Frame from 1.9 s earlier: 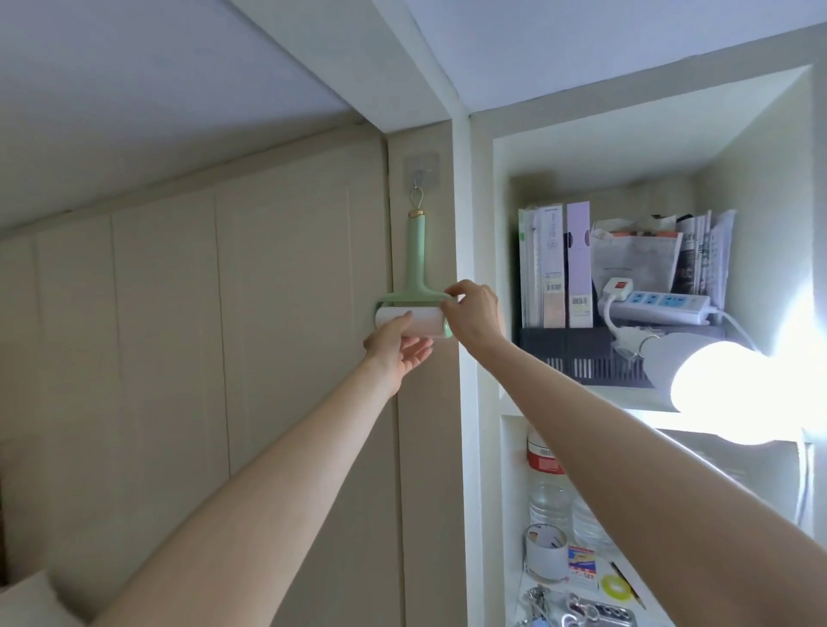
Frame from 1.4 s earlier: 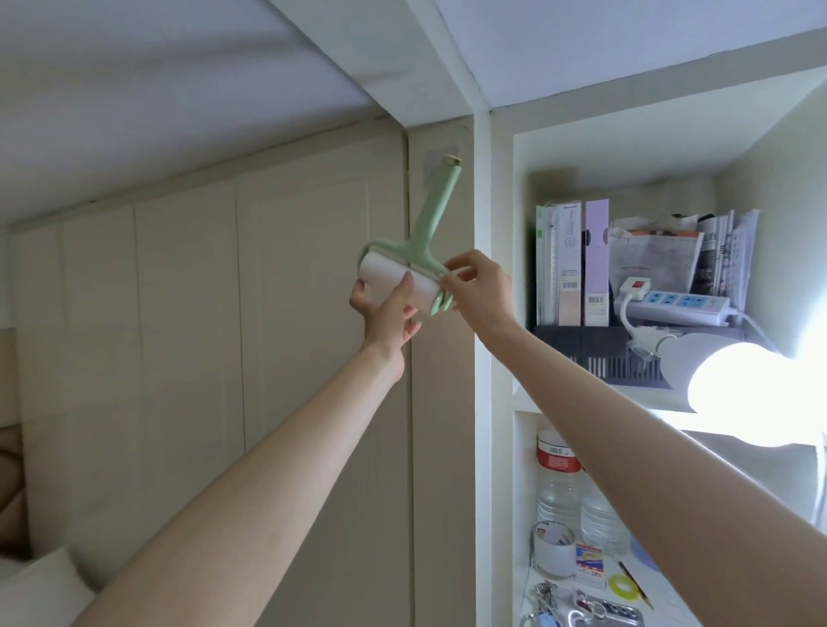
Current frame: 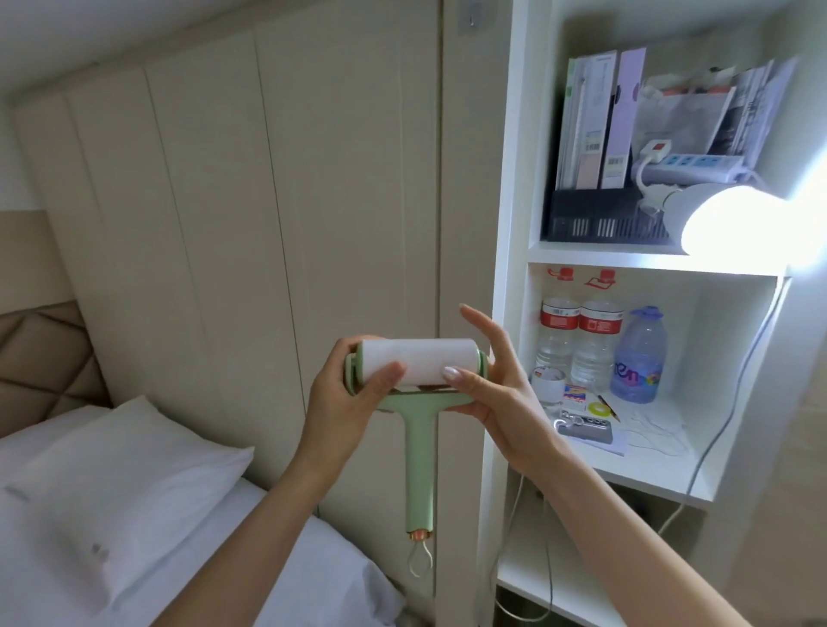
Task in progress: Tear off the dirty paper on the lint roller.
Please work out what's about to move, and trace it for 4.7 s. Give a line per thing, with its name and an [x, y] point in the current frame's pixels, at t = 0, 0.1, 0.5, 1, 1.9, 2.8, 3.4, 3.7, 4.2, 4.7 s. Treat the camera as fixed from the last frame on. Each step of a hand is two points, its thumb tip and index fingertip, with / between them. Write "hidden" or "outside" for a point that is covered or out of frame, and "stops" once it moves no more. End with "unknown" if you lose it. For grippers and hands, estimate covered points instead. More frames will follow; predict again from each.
green lint roller: [419, 403] [421, 407] [423, 418] [406, 425] [394, 434] [392, 444] [390, 442] [387, 441] [382, 436] [375, 441]
left hand: [409, 360]/[388, 344] [413, 366]/[388, 337] [419, 383]/[382, 352] [400, 402]/[364, 339] [373, 388]/[355, 378] [351, 396]/[353, 384] [376, 412]/[353, 369] [371, 408]/[353, 366] [368, 403]/[333, 361] [363, 398]/[332, 361]
right hand: [443, 376]/[448, 320] [446, 378]/[442, 333] [449, 403]/[449, 337] [439, 393]/[437, 343] [429, 412]/[425, 340] [431, 404]/[417, 350] [435, 384]/[414, 354] [433, 389]/[414, 344] [436, 385]/[416, 347] [437, 385]/[413, 351]

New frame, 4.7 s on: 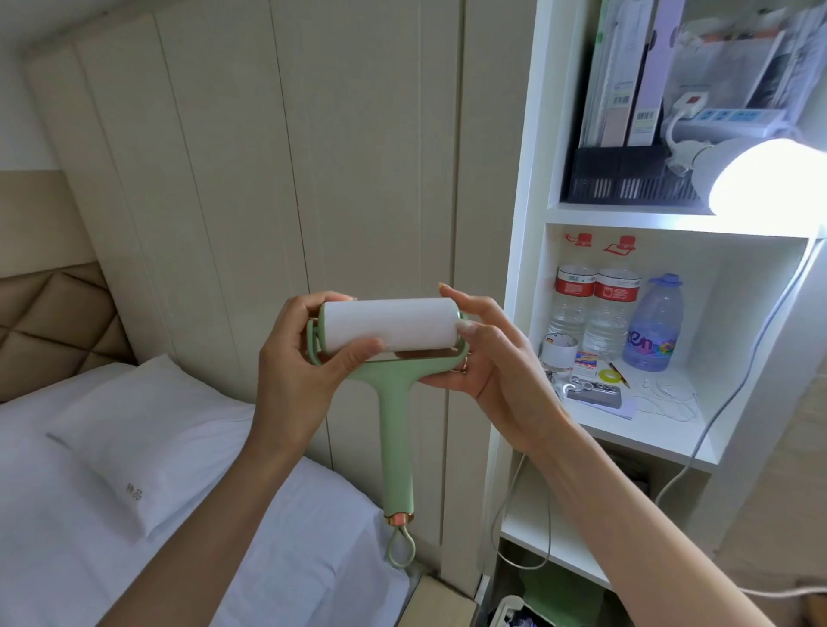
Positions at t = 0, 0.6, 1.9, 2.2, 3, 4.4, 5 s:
green lint roller: [393, 378] [398, 383] [392, 382] [389, 387] [388, 394] stops
left hand: [381, 337]/[351, 303] [391, 341]/[357, 306] [380, 340]/[353, 316] [383, 343]/[354, 318] [376, 345]/[349, 329] [387, 355]/[354, 321] [384, 348]/[355, 319]
right hand: [453, 330]/[430, 297] [456, 337]/[438, 299] [450, 335]/[457, 317] [454, 336]/[458, 329] [478, 338]/[470, 337] [448, 352]/[434, 313] [448, 355]/[431, 311]

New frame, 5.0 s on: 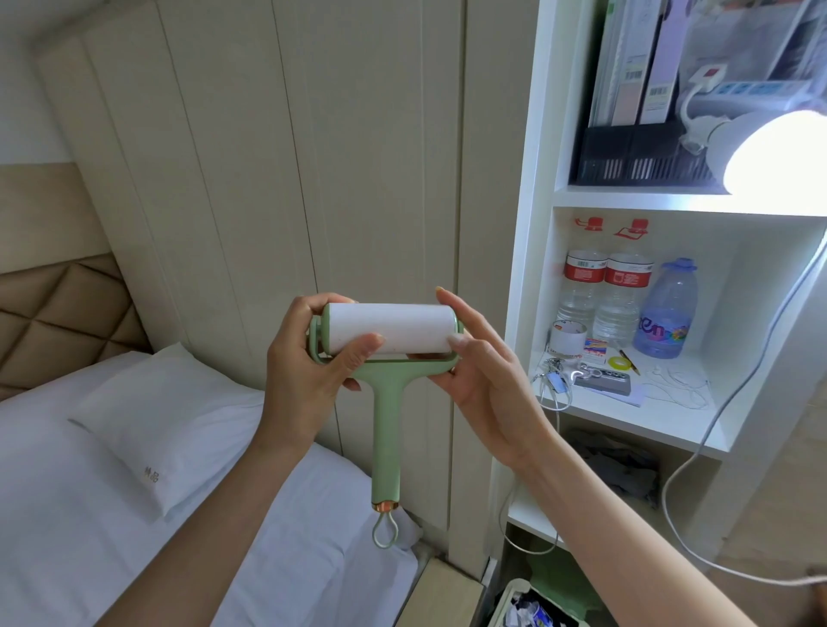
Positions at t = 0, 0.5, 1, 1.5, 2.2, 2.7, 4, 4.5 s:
green lint roller: [389, 378] [388, 377] [389, 382] [379, 373] [377, 380] [371, 388] [380, 403] [377, 408]
dirty white lint roller sheet: hidden hidden hidden [412, 346] [434, 351] [418, 366] [427, 377] [419, 370]
left hand: [379, 332]/[351, 303] [376, 331]/[350, 310] [392, 346]/[358, 308] [376, 342]/[374, 337] [386, 354]/[374, 353] [384, 358]/[374, 358] [396, 372]/[384, 370] [393, 378]/[382, 377]
right hand: [445, 339]/[429, 295] [437, 350]/[455, 311] [445, 347]/[448, 347] [437, 343]/[441, 350] [464, 334]/[468, 338] [436, 364]/[433, 340] [441, 369]/[438, 365] [457, 362]/[445, 356]

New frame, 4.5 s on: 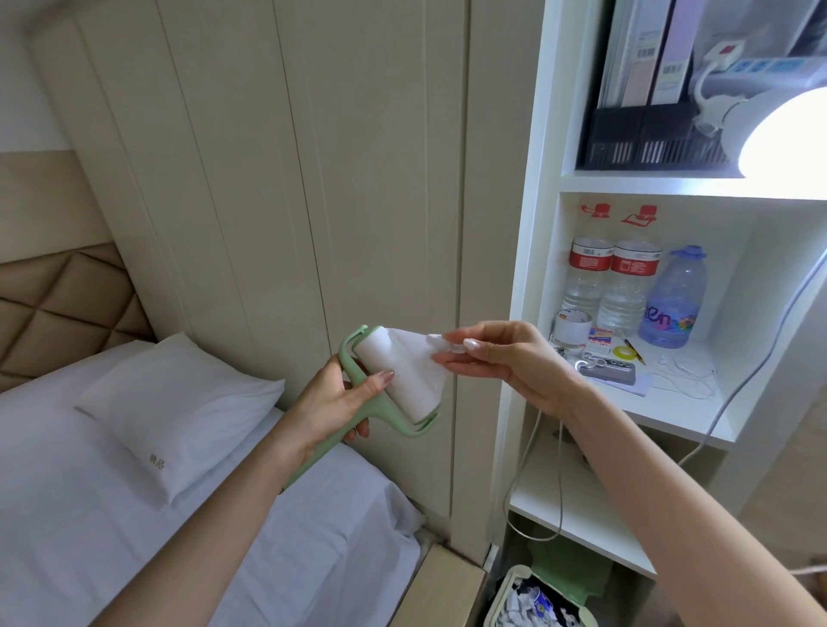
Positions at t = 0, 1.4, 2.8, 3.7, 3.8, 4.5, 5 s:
green lint roller: [379, 398] [381, 400] [397, 416] [398, 420] [399, 422] [392, 423] [413, 431]
dirty white lint roller sheet: [421, 359] [416, 367] [441, 365] [449, 353] [452, 351] [442, 352] [484, 373]
left hand: [394, 368]/[383, 366] [398, 377]/[383, 357] [416, 396]/[406, 372] [418, 402]/[408, 379] [422, 406]/[410, 379] [414, 404]/[402, 384] [435, 408]/[419, 394]
right hand: [460, 351]/[448, 346] [425, 382]/[425, 371] [449, 371]/[448, 355] [459, 351]/[466, 344] [458, 350]/[466, 346] [453, 355]/[443, 341] [484, 381]/[471, 366]

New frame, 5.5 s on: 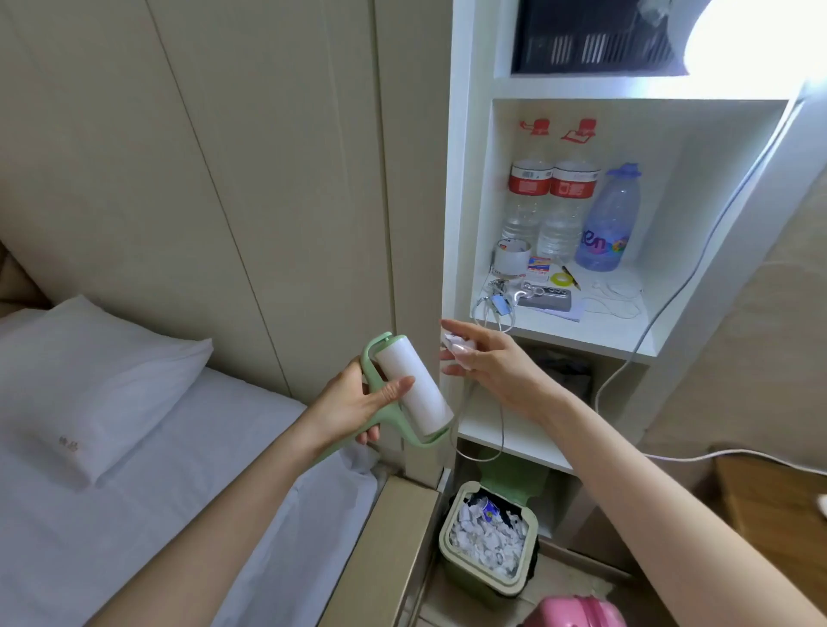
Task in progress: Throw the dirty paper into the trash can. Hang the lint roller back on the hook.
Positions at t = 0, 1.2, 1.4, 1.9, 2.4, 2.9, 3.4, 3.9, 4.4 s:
green lint roller: [393, 405] [469, 452] [467, 448] [464, 453] [462, 456] [454, 465] [451, 397] [456, 210] outside
dirty white lint roller sheet: [456, 345] [535, 455] [531, 450] [523, 454] [529, 461] hidden hidden hidden hidden
left hand: [417, 377]/[401, 369] [475, 457]/[466, 441] [472, 454]/[465, 437] [469, 459]/[463, 444] [468, 460]/[463, 446] [462, 470]/[453, 461] [457, 412]/[466, 410] [452, 175]/[445, 160] outside
right hand: [452, 355]/[440, 328] [526, 463]/[523, 454] [530, 449]/[521, 450] [524, 448]/[515, 453] [528, 463]/[532, 460] [527, 470]/[530, 460] [469, 430]/[442, 409] [448, 145]/[447, 139] outside

